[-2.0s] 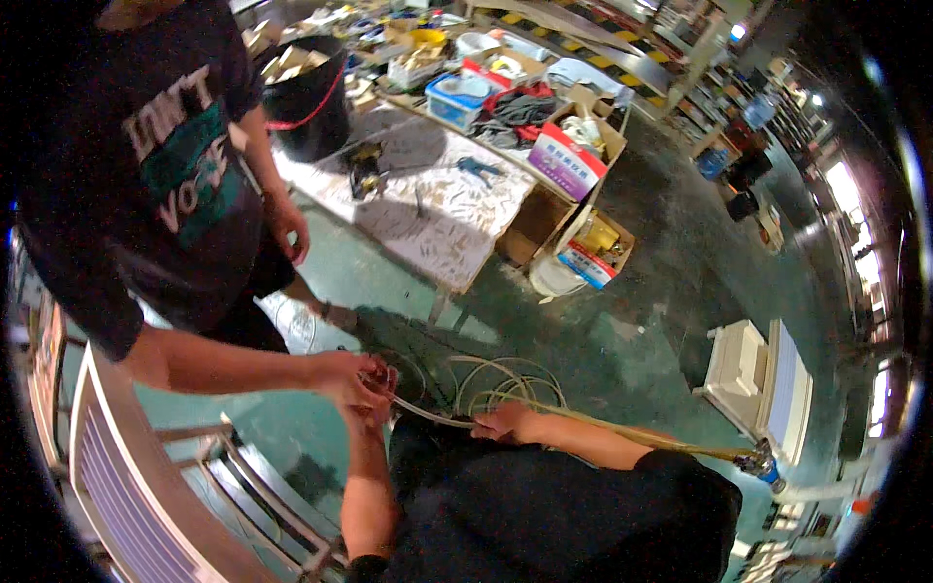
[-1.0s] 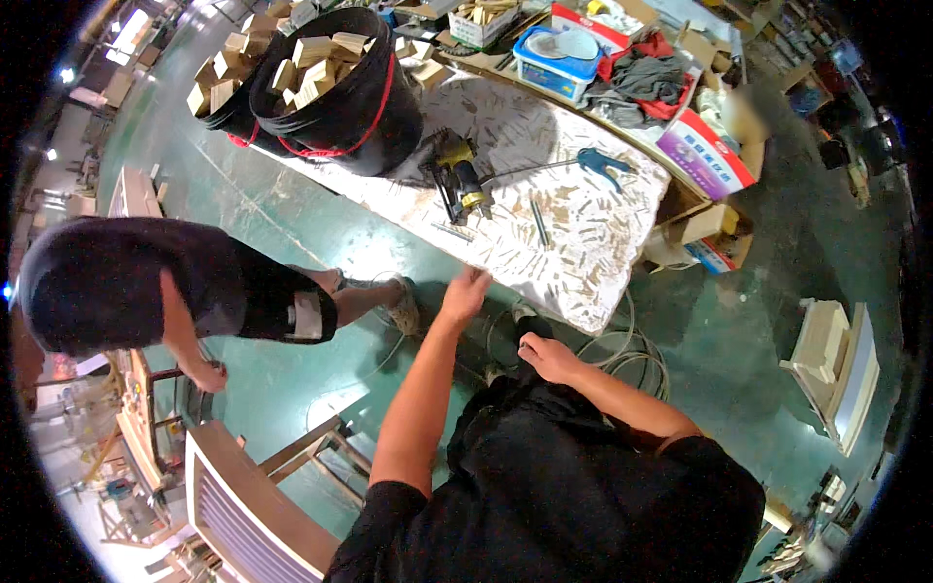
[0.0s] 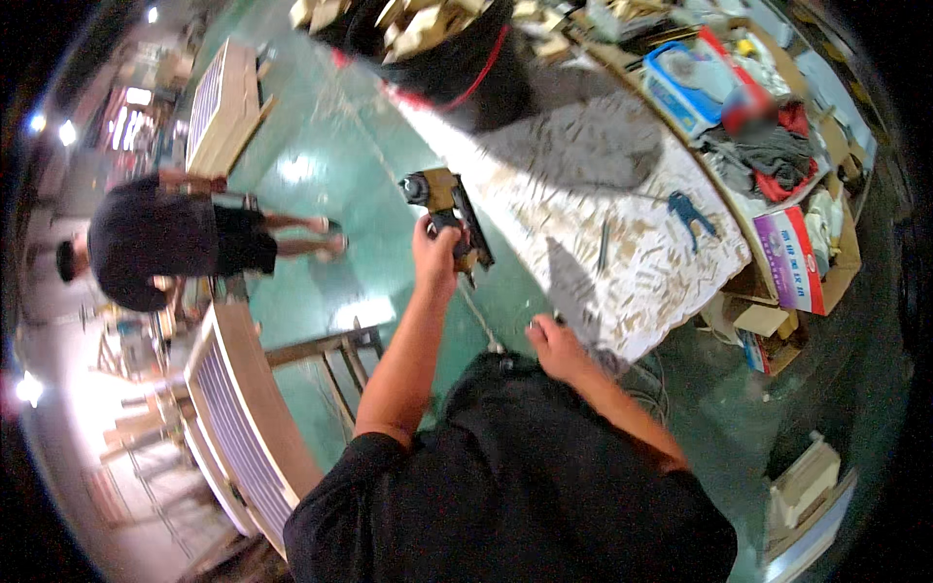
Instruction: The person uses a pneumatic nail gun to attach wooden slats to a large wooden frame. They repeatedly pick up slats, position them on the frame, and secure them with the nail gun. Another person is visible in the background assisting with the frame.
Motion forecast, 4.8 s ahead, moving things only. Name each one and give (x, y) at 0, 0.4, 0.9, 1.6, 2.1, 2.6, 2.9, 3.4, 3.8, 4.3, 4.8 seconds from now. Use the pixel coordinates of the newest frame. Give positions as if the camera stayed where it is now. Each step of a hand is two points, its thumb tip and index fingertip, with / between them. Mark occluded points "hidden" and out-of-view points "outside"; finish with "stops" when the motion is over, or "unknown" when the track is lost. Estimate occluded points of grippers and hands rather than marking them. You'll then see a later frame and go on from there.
yellow and black pneumatic nail gun: (445, 216) (319, 342) (246, 431) (232, 455) (293, 414) (367, 356) (347, 396) (394, 392) (404, 412) (352, 427) (347, 433)
long pale air hose: (641, 382) (495, 367) (411, 417) (395, 436) (435, 416) (494, 363) (508, 373) (522, 409) (545, 448) (460, 382) (432, 378)
left hand: (455, 222)/(445, 211) (351, 312)/(355, 317) (283, 397)/(295, 406) (275, 427)/(277, 420) (333, 389)/(326, 379) (401, 339)/(391, 337) (405, 398)/(400, 379) (429, 380)/(427, 374) (422, 407)/(416, 390) (399, 410)/(395, 395) (400, 422)/(395, 406)
right hand: (527, 330)/(534, 325) (427, 374)/(441, 360) (364, 420)/(367, 406) (349, 446)/(363, 431) (376, 419)/(387, 395) (414, 368)/(428, 346) (418, 399)/(425, 369) (454, 388)/(456, 375) (428, 414)/(437, 398) (410, 431)/(414, 398) (420, 430)/(431, 407)

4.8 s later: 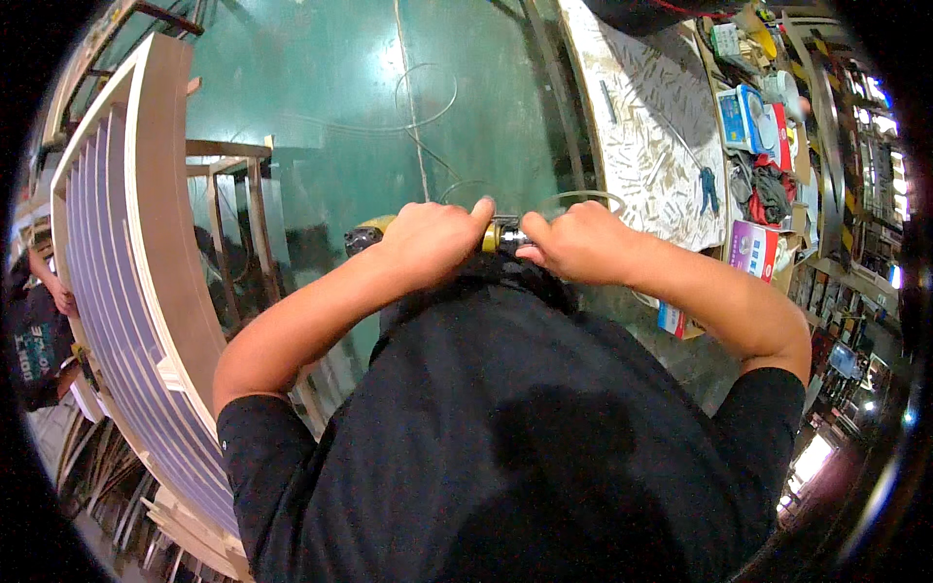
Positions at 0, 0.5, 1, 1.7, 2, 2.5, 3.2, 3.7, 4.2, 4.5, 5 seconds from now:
yellow and black pneumatic nail gun: (430, 233) (440, 242) (401, 225) (395, 230) (337, 356) (264, 470) (254, 509) (256, 502) (253, 504) (252, 500) (247, 429)
long pale air hose: (586, 195) (577, 186) (549, 184) (435, 316) (435, 374) (311, 492) (332, 543) (345, 535) (341, 540) (331, 539) (366, 503)
left hand: (465, 244)/(469, 218) (472, 248)/(474, 224) (453, 211)/(445, 197) (349, 428)/(348, 423) (362, 448)/(360, 444) (292, 494)/(255, 499) (293, 497)/(263, 494) (292, 496)/(261, 494) (292, 495)/(260, 493) (290, 496)/(262, 493) (274, 499)/(264, 493)
right hand: (524, 258)/(542, 232) (514, 254)/(528, 230) (461, 233)/(465, 201) (407, 264)/(391, 243) (337, 361)/(327, 351) (274, 478)/(263, 464) (257, 514)/(254, 509) (263, 505)/(253, 504) (255, 510)/(252, 502) (252, 504)/(250, 498) (250, 442)/(253, 422)

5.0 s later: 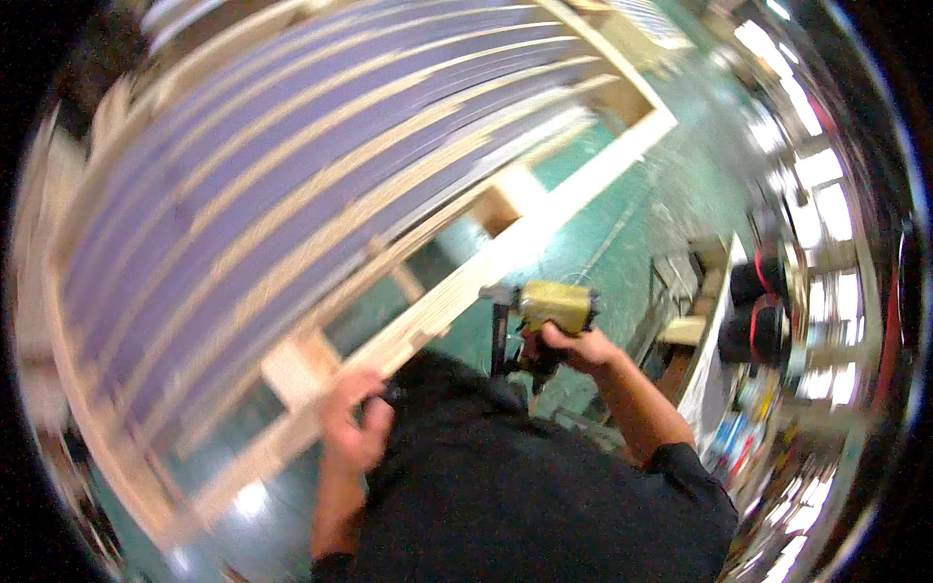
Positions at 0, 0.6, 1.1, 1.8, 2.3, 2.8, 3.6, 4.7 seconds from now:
yellow and black pneumatic nail gun: (539, 321) (593, 386) (666, 427) (667, 492) (628, 513) (645, 498) (677, 482) (677, 491)
long pale air hose: (461, 504) (570, 469) (620, 460) (652, 456) (632, 449) (650, 450) (673, 443) (644, 427)
strip of metal staples: hidden hidden (690, 424) (690, 424) (680, 426) (692, 433) (730, 488) hidden
left hand: (383, 404)/(374, 383) (571, 406)/(572, 385) (624, 428)/(618, 416) (644, 395)/(638, 393) (673, 416)/(674, 428) (679, 426)/(680, 430) (706, 482)/(708, 482) (720, 479)/(704, 477)
right hand: (540, 332)/(527, 324) (601, 392)/(592, 392) (682, 437)/(672, 429) (672, 501)/(671, 493) (631, 510)/(626, 514) (648, 494)/(645, 496) (676, 499)/(680, 483) (644, 504)/(651, 492)

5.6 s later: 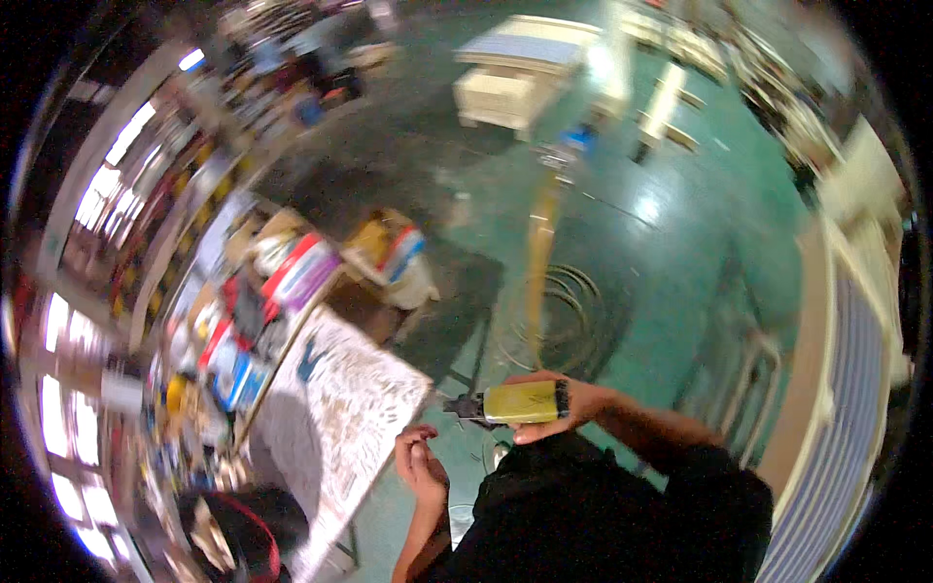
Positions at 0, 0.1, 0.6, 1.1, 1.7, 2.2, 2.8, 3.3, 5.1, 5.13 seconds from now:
yellow and black pneumatic nail gun: (513, 404) (549, 418) (707, 469) (747, 473) (826, 420) (829, 415) (821, 426) (792, 491) (746, 582) (746, 582)
long pale air hose: (488, 455) (514, 452) (674, 430) (744, 351) (819, 320) (808, 306) (802, 309) (807, 355) (783, 473) (783, 473)
left hand: (419, 442)/(425, 436) (463, 434)/(464, 436) (658, 423)/(654, 418) (799, 393)/(823, 391) (801, 381)/(815, 408) (806, 384)/(822, 405) (805, 383)/(820, 405) (815, 408)/(824, 415) (734, 545)/(745, 572) (734, 545)/(745, 572)
right hand: (518, 436)/(502, 411) (555, 442)/(547, 419) (696, 470)/(699, 467) (737, 477)/(746, 473) (825, 423)/(827, 420) (828, 414)/(830, 416) (820, 426)/(821, 428) (791, 493)/(792, 492) outside/(747, 581) outside/(748, 581)

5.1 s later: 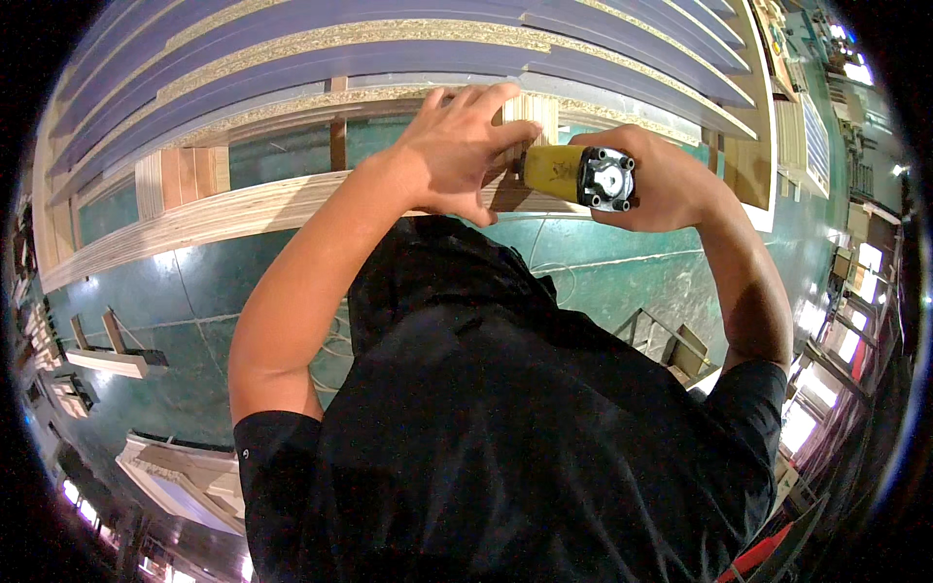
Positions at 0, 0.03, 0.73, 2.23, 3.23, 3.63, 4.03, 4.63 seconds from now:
yellow and black pneumatic nail gun: (574, 175) (575, 175) (610, 185) (496, 473) hidden hidden hidden hidden
long pale air hose: (332, 350) (333, 350) (340, 334) (439, 442) hidden hidden hidden hidden
left hand: (482, 206)/(536, 131) (481, 206)/(537, 130) (477, 206)/(536, 127) (457, 99)/(477, 55) (460, 187)/(480, 132) (290, 204)/(285, 158) (285, 199)/(275, 168) (276, 230)/(271, 179)
right hand: (601, 211)/(573, 165) (600, 211)/(573, 165) (629, 216)/(614, 183) (497, 464)/(486, 470) outside outside (445, 138)/(450, 129) (405, 216)/(396, 157)

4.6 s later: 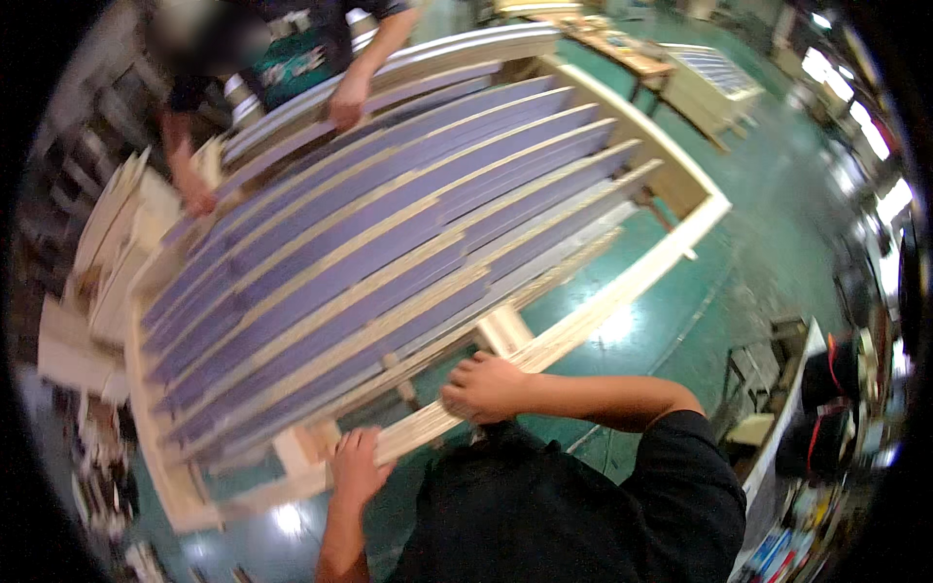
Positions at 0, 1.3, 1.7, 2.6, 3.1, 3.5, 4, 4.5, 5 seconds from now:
long purple-faced wooden slat: (321, 130) (321, 130) (321, 130) (288, 256) (269, 428) (299, 442) (307, 437) (315, 424) (357, 394)
left hand: (393, 464)/(376, 433) (394, 463)/(383, 436) (397, 462)/(385, 432) (407, 458)/(392, 425) (339, 386)/(320, 358) (349, 393)/(344, 382) (354, 397)/(352, 384) (352, 396)/(354, 380) (347, 405)/(342, 390)
right hand: (472, 421)/(446, 389) (467, 427)/(456, 397) (469, 428)/(455, 395) (418, 193)/(417, 181) (412, 338)/(410, 319) (406, 358)/(410, 342) (426, 354)/(418, 341) (426, 359)/(416, 343) (402, 368)/(392, 354)

